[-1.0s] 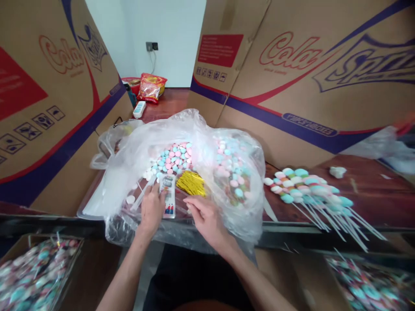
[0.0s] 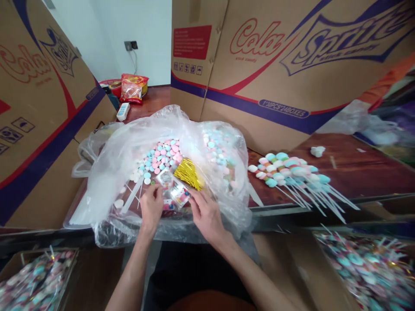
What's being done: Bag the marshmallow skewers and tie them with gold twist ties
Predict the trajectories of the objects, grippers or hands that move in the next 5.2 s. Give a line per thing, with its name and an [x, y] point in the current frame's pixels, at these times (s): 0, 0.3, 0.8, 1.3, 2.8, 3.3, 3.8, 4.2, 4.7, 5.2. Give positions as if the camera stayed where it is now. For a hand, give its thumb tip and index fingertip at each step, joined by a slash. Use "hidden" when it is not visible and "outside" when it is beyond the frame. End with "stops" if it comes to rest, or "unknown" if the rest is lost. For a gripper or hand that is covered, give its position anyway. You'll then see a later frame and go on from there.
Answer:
printed clear candy bag: [169, 194] [160, 200] [176, 215] [202, 209] [170, 202] [169, 197] stops
pastel marshmallow skewer: hidden hidden hidden hidden [192, 210] [186, 211] [180, 206] [179, 208] [180, 209] [175, 207]
left hand: [161, 187]/[164, 190] [157, 198]/[157, 198] [171, 208]/[171, 212] [196, 203]/[190, 206] [168, 196]/[170, 196] [175, 199]/[175, 196] [160, 191]/[172, 192] [162, 190]/[168, 192] [166, 192]/[171, 192] [168, 194]/[174, 195]
right hand: [193, 198]/[186, 192] [169, 212]/[170, 208] [189, 208]/[195, 225] [266, 190]/[259, 196] [215, 221]/[209, 225] [204, 222]/[198, 229] [199, 216]/[194, 223] [199, 217]/[195, 225] [196, 218]/[197, 228] [194, 222]/[188, 229]

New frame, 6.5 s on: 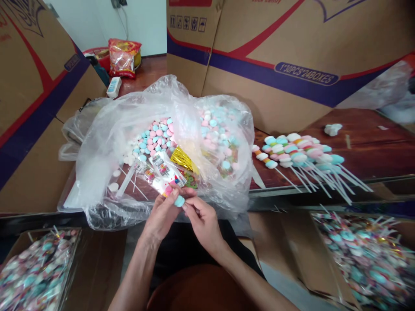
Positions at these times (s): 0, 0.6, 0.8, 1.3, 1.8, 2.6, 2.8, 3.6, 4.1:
printed clear candy bag: [160, 182] [156, 183] [158, 184] [155, 180] [155, 177] [158, 176] [161, 173] [154, 181] [144, 185]
pastel marshmallow skewer: [169, 191] [172, 191] [170, 191] [165, 193] [163, 189] [161, 182] [162, 175] [153, 181] [144, 185]
left hand: [180, 191]/[184, 189] [160, 176]/[165, 178] [161, 178]/[166, 179] [162, 180]/[165, 179] [164, 182]/[172, 182] [172, 185]/[177, 188] [173, 189]/[181, 189] [167, 191]/[174, 193] [159, 199]/[162, 203]
right hand: [186, 204]/[183, 211] [194, 200]/[190, 205] [190, 201]/[185, 206] [181, 207]/[179, 217] [179, 205]/[174, 210] [179, 210]/[177, 220] [179, 204]/[174, 210] [177, 207]/[172, 213] [163, 198]/[169, 217]

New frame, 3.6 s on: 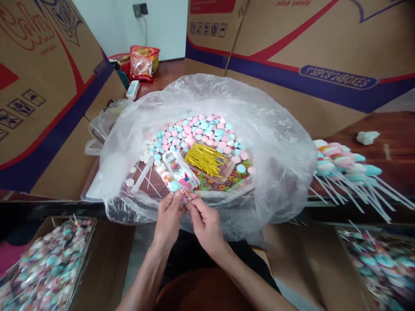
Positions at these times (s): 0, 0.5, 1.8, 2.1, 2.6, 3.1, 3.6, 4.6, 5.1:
printed clear candy bag: [170, 179] [161, 181] [180, 170] [187, 173] [183, 171] [188, 179] [188, 179] [207, 187] [221, 193]
pastel marshmallow skewer: [169, 178] [161, 181] [180, 172] [187, 174] [183, 173] [189, 181] [188, 180] [208, 188] [222, 194]
gold twist tie: hidden hidden [185, 191] [184, 190] [178, 189] [187, 203] [184, 197] [181, 205] hidden
left hand: [183, 189]/[189, 192] [176, 195]/[178, 200] [182, 187]/[177, 192] [187, 192]/[182, 194] [182, 188]/[181, 194] [189, 198]/[188, 200] [185, 197]/[186, 197] unknown
right hand: [191, 205]/[186, 211] [179, 195]/[184, 214] [188, 191]/[194, 192] [190, 190]/[193, 190] [188, 193]/[188, 197] [189, 199]/[192, 203] [188, 196]/[188, 201] [183, 204]/[179, 211] [265, 235]/[242, 236]

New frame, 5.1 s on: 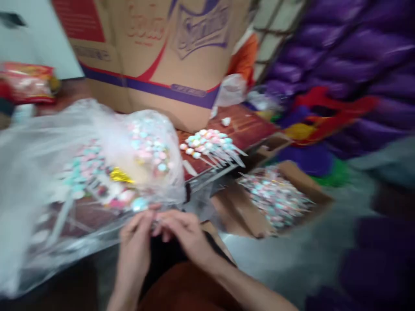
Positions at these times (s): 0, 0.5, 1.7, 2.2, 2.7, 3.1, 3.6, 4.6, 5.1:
printed clear candy bag: hidden [97, 193] [111, 220] [131, 213] [127, 210] [113, 216] [101, 218] [94, 224] [99, 217]
pastel marshmallow skewer: [190, 151] [190, 151] [190, 151] [190, 151] [190, 151] [191, 153] [173, 173] [129, 221] [129, 219]
left hand: [154, 213]/[157, 211] [114, 198]/[112, 194] [113, 219]/[113, 226] [122, 209]/[121, 212] [113, 205]/[117, 212] [92, 211]/[100, 209] [82, 215]/[92, 216] [73, 227]/[88, 227] [88, 220]/[98, 219]
right hand: [164, 218]/[154, 228] [246, 195]/[241, 200] [134, 208]/[143, 223] [154, 202]/[164, 221] [191, 163]/[191, 164] [200, 161]/[201, 159] [183, 184]/[183, 184] [154, 219]/[151, 226] [150, 218]/[148, 226]

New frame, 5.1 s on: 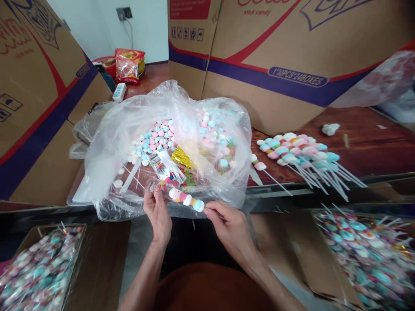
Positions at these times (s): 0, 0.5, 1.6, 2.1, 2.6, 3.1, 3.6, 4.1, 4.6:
printed clear candy bag: [162, 186] hidden [162, 190] [156, 188] [132, 179] [152, 175] [152, 173] [154, 171] [161, 172]
pastel marshmallow skewer: [187, 200] [185, 200] [166, 192] [154, 187] [133, 179] [152, 178] [152, 175] [154, 173] [161, 173]
gold twist tie: hidden hidden hidden hidden hidden hidden [179, 142] [160, 190] [156, 189]
right hand: [208, 208]/[204, 214] [207, 207]/[201, 214] [193, 214]/[196, 228] [174, 207]/[176, 218] [168, 186]/[168, 194] [181, 155]/[178, 155] [179, 137]/[180, 139] [163, 191]/[166, 191] [167, 191]/[169, 195]

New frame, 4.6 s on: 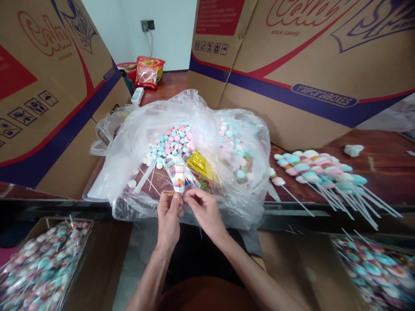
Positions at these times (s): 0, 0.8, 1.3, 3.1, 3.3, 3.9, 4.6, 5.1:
printed clear candy bag: [179, 176] [193, 185] [182, 180] hidden hidden hidden hidden hidden
pastel marshmallow skewer: [179, 178] [193, 187] [182, 181] hidden hidden hidden hidden hidden
gold twist tie: [172, 194] [187, 204] [185, 202] hidden hidden hidden hidden hidden
printed clear candy bag: hidden hidden hidden [177, 174] [181, 186] [181, 198] [197, 207] [186, 195]
left hand: [181, 193]/[178, 200] [188, 202]/[188, 202] [186, 199]/[181, 202] [180, 176]/[177, 178] [182, 181]/[178, 184] [185, 200]/[185, 201] [192, 200]/[184, 204] [180, 189]/[178, 197]
right hand: [184, 197]/[185, 201] [192, 202]/[192, 204] [196, 205]/[184, 201] [286, 229]/[281, 226] [211, 211]/[207, 206] [196, 199]/[201, 210] [223, 204]/[230, 228] [284, 184]/[284, 184]

